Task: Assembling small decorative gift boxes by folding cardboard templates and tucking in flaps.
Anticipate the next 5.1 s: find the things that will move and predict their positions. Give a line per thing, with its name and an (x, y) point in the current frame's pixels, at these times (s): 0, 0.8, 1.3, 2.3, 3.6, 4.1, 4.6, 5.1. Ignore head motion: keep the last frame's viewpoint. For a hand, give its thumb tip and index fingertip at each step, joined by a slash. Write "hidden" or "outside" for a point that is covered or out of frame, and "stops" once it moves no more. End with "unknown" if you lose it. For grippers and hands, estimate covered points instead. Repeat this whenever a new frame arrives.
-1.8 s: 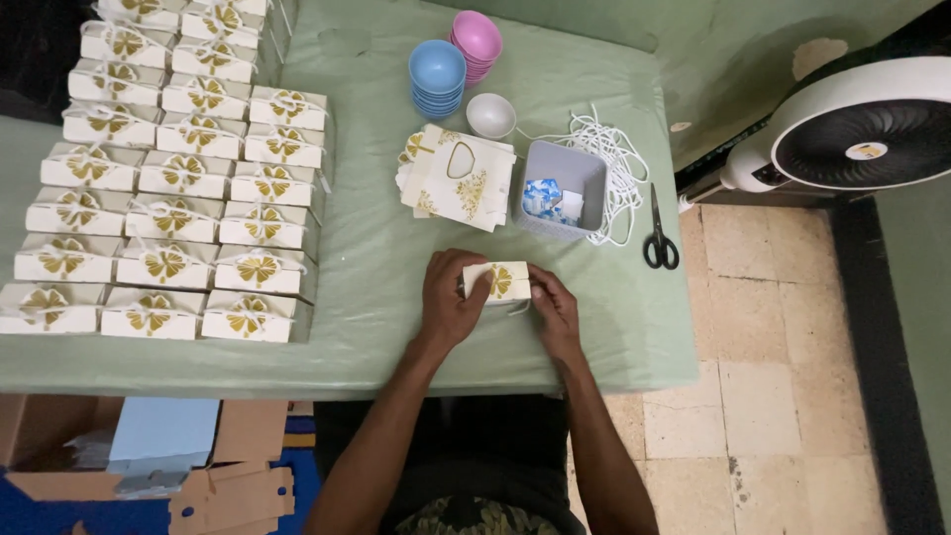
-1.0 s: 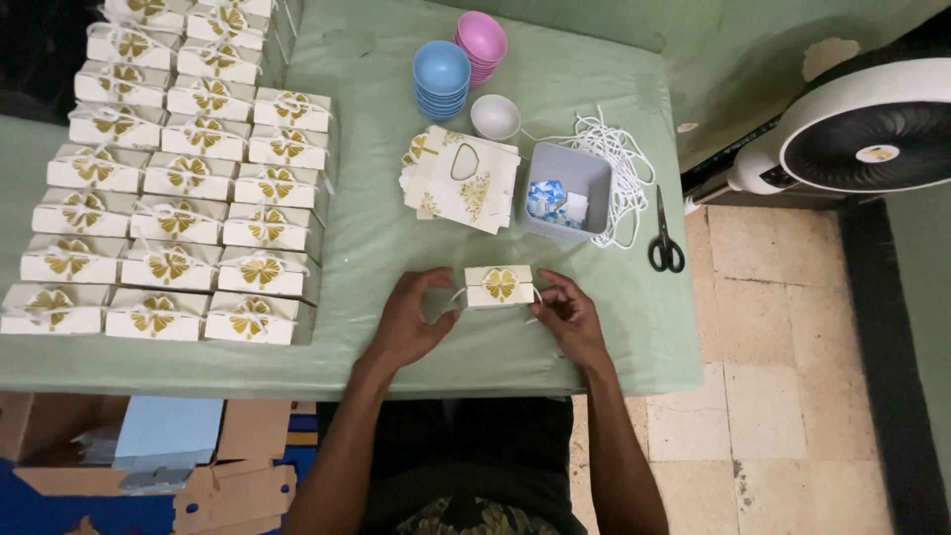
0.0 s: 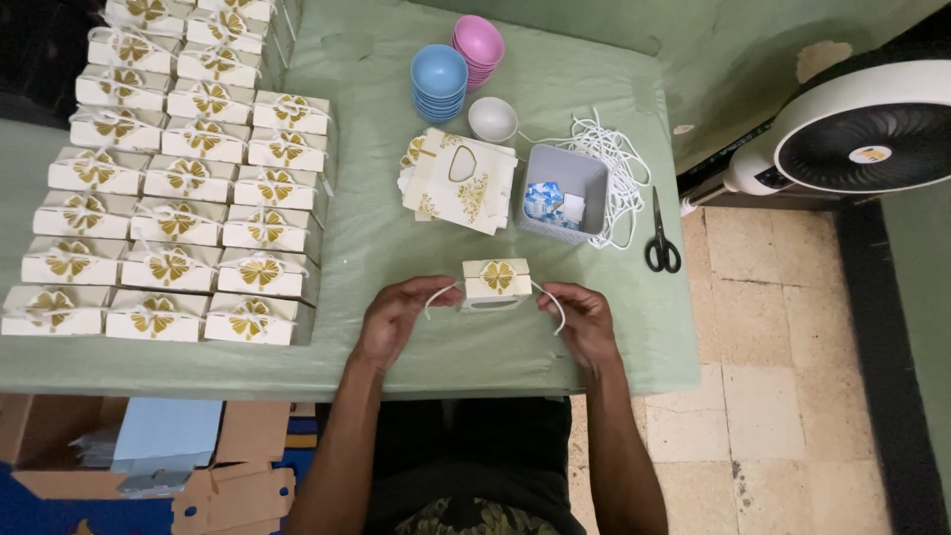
left hand: (422, 302)/(450, 281) (481, 280)/(484, 275) (488, 281)/(496, 282) (492, 283)/(494, 290) (494, 284)/(498, 267) (487, 283)/(490, 282) stops
right hand: (548, 309)/(546, 289) (516, 277)/(510, 269) (508, 272)/(512, 263) (508, 268)/(504, 260) (498, 279)/(492, 271) (491, 285)/(491, 276) (501, 269)/(495, 272) (498, 272)/(503, 266)

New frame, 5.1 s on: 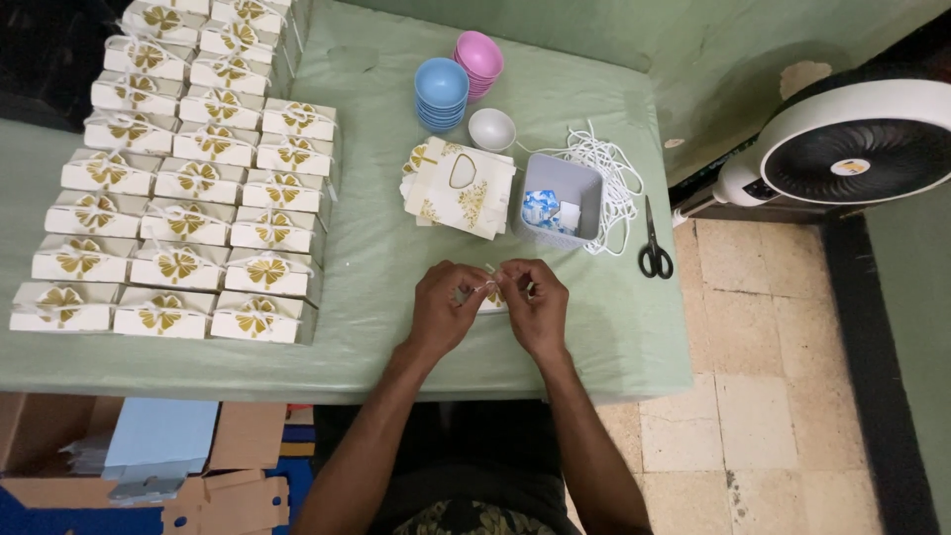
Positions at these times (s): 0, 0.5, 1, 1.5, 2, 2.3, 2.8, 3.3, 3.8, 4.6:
left hand: (491, 286)/(483, 286) (492, 282)/(482, 285) (492, 281)/(481, 286) (491, 278)/(481, 284) (486, 277)/(474, 283) (481, 275)/(469, 280) (472, 282)/(461, 286) (484, 282)/(477, 286) (485, 283)/(478, 280) (478, 281)/(489, 271)
right hand: (498, 274)/(503, 268) (500, 287)/(494, 281) (501, 285)/(498, 281) (492, 283)/(498, 276) (511, 274)/(512, 271) (516, 275)/(516, 275) (518, 282)/(520, 281) (515, 282)/(510, 279) (506, 280)/(501, 273) (509, 277)/(509, 271)

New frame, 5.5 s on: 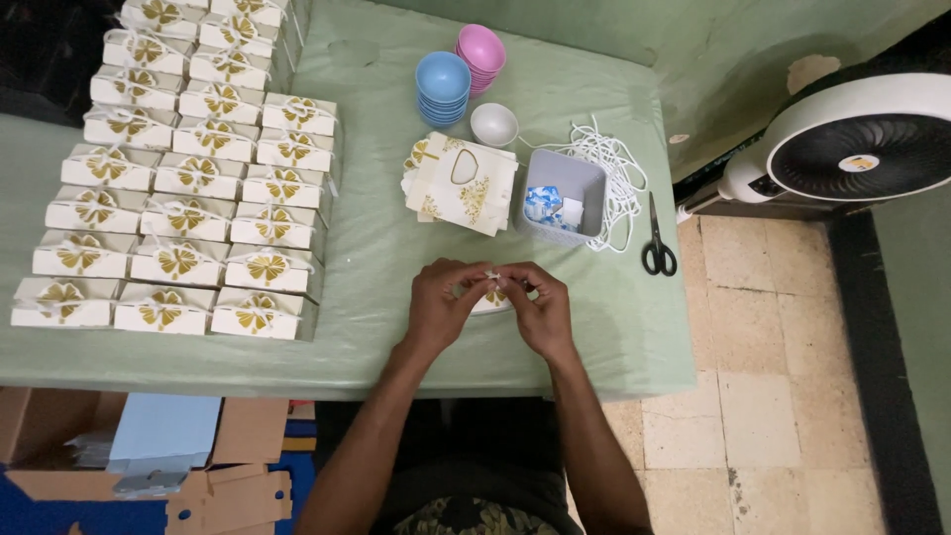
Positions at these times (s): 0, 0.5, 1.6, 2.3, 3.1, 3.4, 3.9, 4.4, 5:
left hand: (490, 283)/(491, 264) (496, 285)/(493, 264) (492, 286)/(493, 274) (489, 282)/(487, 278) (491, 282)/(489, 278) (494, 285)/(488, 281) (486, 281)/(484, 279) stops
right hand: (497, 279)/(492, 271) (496, 280)/(493, 273) (497, 279)/(492, 277) (499, 276)/(495, 275) (500, 284)/(496, 285) (497, 293)/(502, 292) (493, 289)/(496, 284) (494, 285)/(501, 286) (498, 289)/(505, 291)

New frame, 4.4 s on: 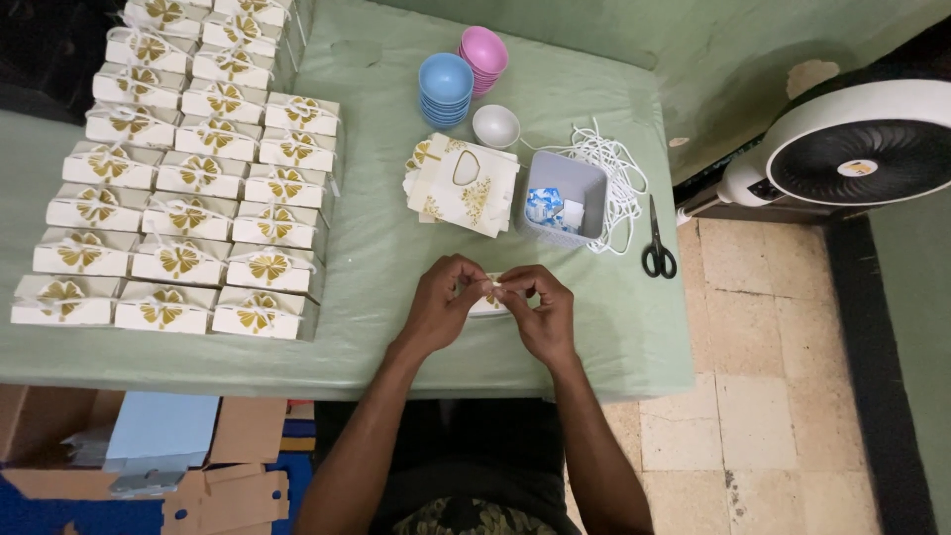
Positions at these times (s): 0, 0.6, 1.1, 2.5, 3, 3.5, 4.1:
cream gift box with gold butterfly and white cord: (490, 296) (490, 295) (493, 295) (413, 284) stops
left hand: (487, 282)/(486, 281) (483, 283)/(481, 283) (453, 282)/(449, 266) (447, 307)/(358, 270) stops
right hand: (494, 288)/(502, 289) (499, 292)/(506, 294) (510, 307)/(527, 276) (468, 294)/(455, 263) (471, 257)/(469, 244) (480, 251)/(478, 237) (447, 261)/(432, 241)

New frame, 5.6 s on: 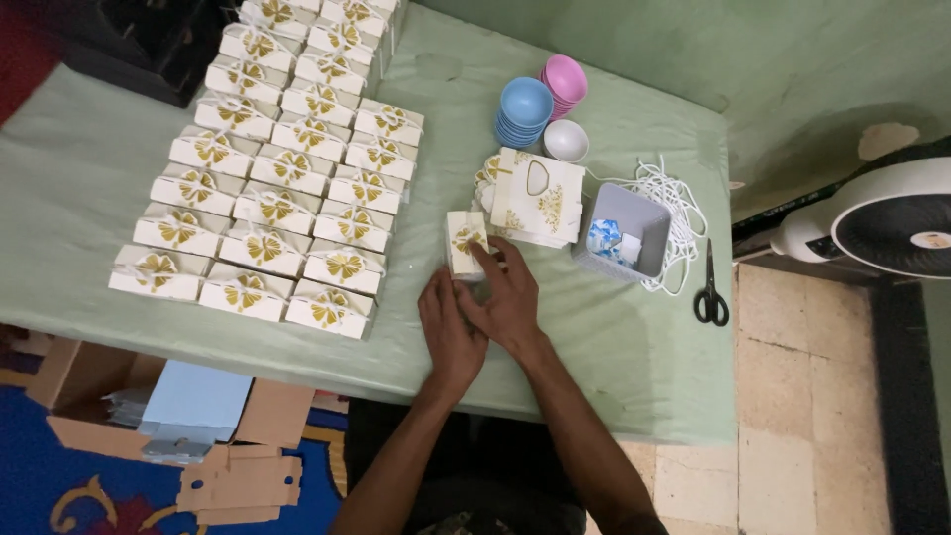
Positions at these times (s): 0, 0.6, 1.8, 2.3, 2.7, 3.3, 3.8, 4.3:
cream gift box with gold butterfly and white cord: (468, 245) (456, 198) (420, 97) (401, 93) stops
left hand: (477, 316)/(445, 267) (485, 309)/(449, 267) (491, 305)/(453, 264) stops
right hand: (455, 281)/(471, 242) (454, 235)/(470, 192) (451, 136)/(472, 94) (448, 162)/(435, 106) (442, 161)/(429, 109) (444, 162)/(428, 114) (440, 161)/(424, 115) (466, 145)/(465, 123)

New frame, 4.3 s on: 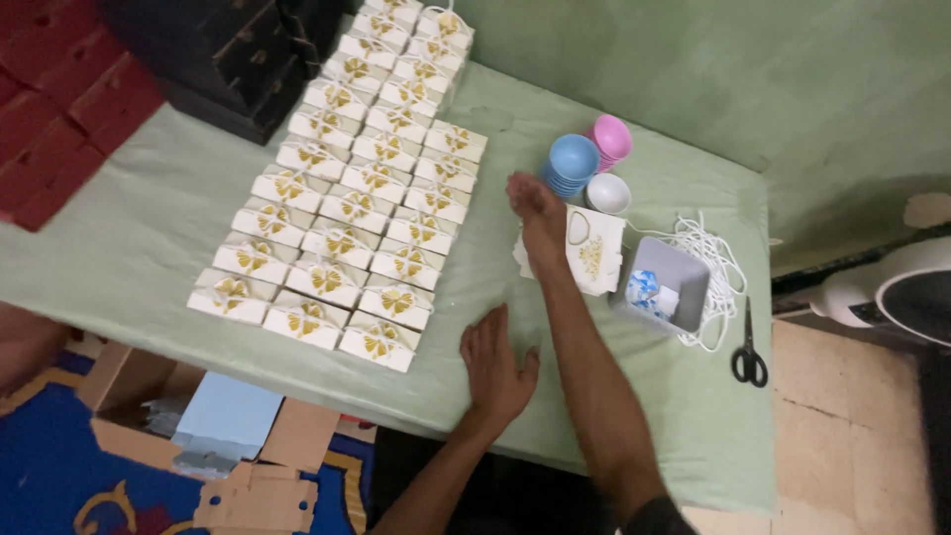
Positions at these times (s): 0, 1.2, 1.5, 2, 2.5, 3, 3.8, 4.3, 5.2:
flat cream and gold box template: (582, 247) (582, 247) (582, 247) (582, 247) (582, 247) (582, 247) (580, 256) (581, 261) (584, 373)
left hand: (534, 350)/(506, 308) (527, 344)/(516, 321) (521, 307)/(499, 271) (510, 287)/(478, 244) (505, 267)/(499, 239) (503, 254)/(488, 223) (552, 283)/(555, 265) (533, 289)/(543, 271) (554, 398)/(551, 392)
right hand: (515, 195)/(515, 175) outside (588, 529)/(584, 525) (725, 520)/(683, 408) (604, 416)/(612, 401) (602, 418)/(608, 402) stops

